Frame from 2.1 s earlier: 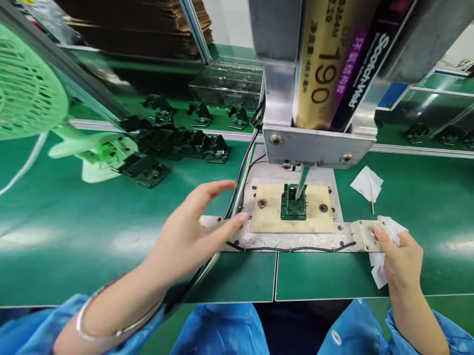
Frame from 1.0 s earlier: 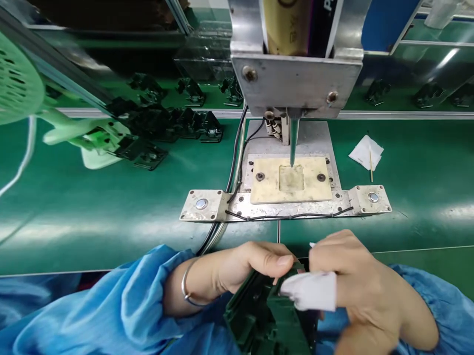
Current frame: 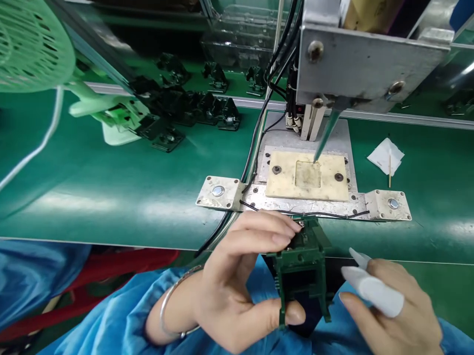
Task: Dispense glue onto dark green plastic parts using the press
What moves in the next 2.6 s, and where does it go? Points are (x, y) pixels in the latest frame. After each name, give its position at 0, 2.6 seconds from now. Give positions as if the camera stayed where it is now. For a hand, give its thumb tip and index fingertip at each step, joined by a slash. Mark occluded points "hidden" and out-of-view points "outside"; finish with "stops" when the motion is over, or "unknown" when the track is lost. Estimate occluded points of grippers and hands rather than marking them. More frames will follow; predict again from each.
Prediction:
white wiping cloth: (373, 287) (394, 222)
left hand: (303, 314)/(292, 243) (258, 146)/(255, 138)
right hand: (354, 287)/(355, 289) (390, 206)/(383, 211)

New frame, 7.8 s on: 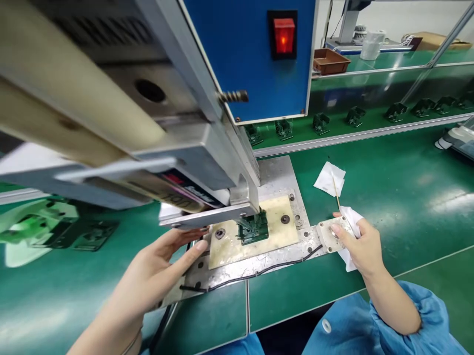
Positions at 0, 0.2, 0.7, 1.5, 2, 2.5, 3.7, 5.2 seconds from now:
dark green plastic part: (253, 228) (253, 228) (254, 225) outside outside outside outside hidden
white wiping cloth: (350, 234) (350, 232) (350, 234) (360, 291) outside outside hidden (366, 248)
left hand: (205, 240)/(205, 228) (200, 235)/(199, 227) (248, 237)/(241, 209) (219, 344)/outside outside outside/(253, 346) unknown
right hand: (332, 224)/(336, 214) (333, 224)/(336, 214) (331, 223)/(334, 213) (361, 314)/(336, 280) unknown

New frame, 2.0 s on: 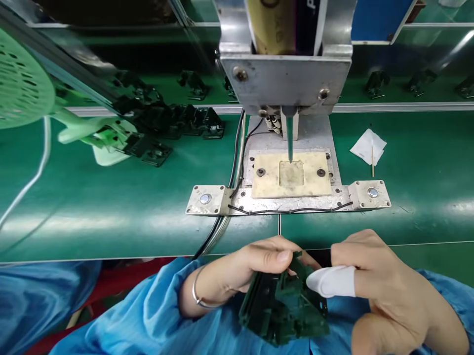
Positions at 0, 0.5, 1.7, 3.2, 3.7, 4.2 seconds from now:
dark green plastic part: (284, 304) (291, 277) (279, 270) hidden hidden hidden
white wiping cloth: (332, 281) (342, 304) hidden (389, 212) (390, 209) (387, 213)
left hand: (301, 262)/(318, 281) (299, 342)/(308, 235) (305, 336)/(260, 245) unknown
right hand: outside/(318, 293) (320, 295)/(337, 324) unknown

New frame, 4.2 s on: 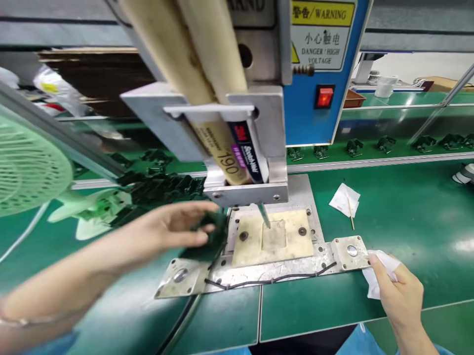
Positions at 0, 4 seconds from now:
dark green plastic part: (207, 235) (275, 228)
white wiping cloth: (380, 271) (367, 254)
left hand: (222, 251)/(235, 229) (193, 256)/(195, 252)
right hand: (370, 257)/(369, 256) (351, 240)/(355, 231)

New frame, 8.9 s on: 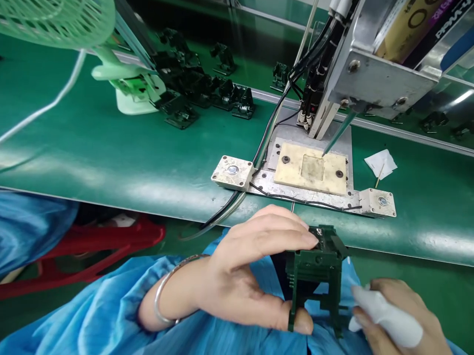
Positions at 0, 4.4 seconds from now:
left hand: (317, 332)/(325, 252) (287, 148)/(278, 145)

